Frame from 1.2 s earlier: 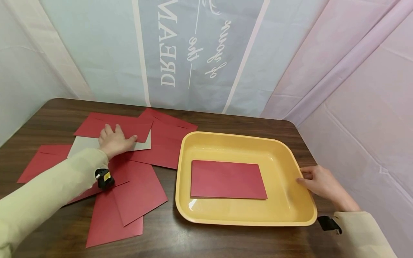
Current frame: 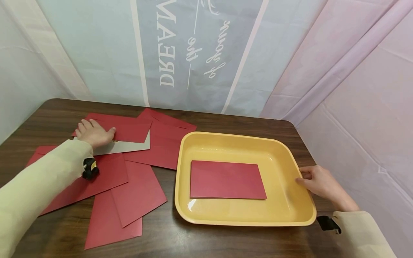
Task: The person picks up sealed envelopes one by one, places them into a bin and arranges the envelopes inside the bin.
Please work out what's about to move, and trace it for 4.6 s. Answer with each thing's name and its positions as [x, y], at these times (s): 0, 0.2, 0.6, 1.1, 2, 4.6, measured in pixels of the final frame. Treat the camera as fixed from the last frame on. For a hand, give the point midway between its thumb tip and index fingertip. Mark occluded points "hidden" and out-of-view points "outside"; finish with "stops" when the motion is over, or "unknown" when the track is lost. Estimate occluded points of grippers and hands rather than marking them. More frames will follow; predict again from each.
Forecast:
left hand: [101, 123] [100, 123] [97, 123] [96, 125] [95, 131] unknown

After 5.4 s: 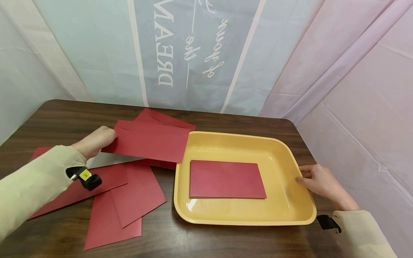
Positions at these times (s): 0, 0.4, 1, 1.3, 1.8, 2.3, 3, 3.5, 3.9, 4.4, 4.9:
red envelope: hidden [157, 145] [173, 153] [180, 155] [192, 157] [206, 160] [219, 169] [226, 172] [229, 174] stops

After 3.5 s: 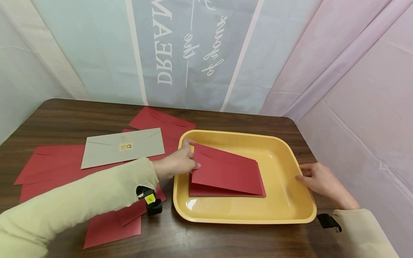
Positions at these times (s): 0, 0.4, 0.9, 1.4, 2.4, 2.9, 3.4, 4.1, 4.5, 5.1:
left hand: [200, 155] [203, 157] [200, 160] [199, 165] [203, 161] [192, 148] [167, 144] [134, 145] [115, 145] [89, 148]

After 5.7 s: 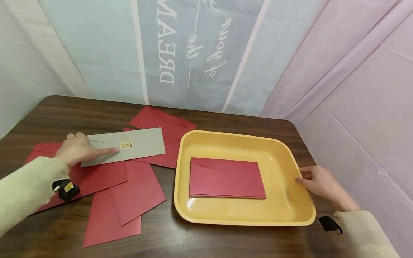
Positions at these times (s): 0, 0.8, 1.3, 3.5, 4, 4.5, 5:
gray envelope with gold seal: [123, 146] [124, 149] [124, 149] hidden hidden [150, 144] [171, 152]

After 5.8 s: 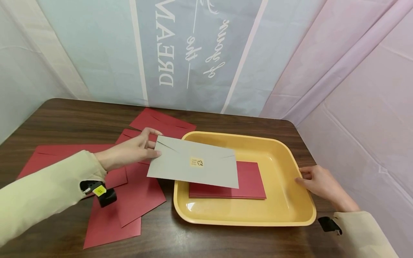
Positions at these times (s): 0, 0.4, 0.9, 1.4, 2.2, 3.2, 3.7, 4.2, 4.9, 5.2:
gray envelope with gold seal: [195, 163] [209, 163] [225, 171] [229, 172] [227, 176] stops
left hand: [162, 144] [177, 146] [197, 151] [203, 154] [201, 157] [200, 161] [200, 164] [200, 165] [211, 154] [204, 139]

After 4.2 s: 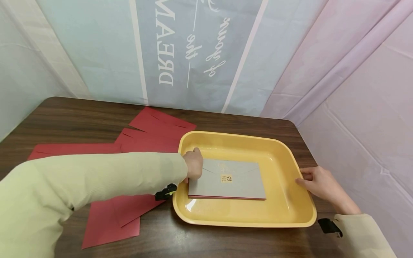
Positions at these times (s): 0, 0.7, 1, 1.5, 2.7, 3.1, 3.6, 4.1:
left hand: [200, 165] [211, 153] [204, 139] [175, 128] [141, 145] [139, 148] [136, 156] [129, 148]

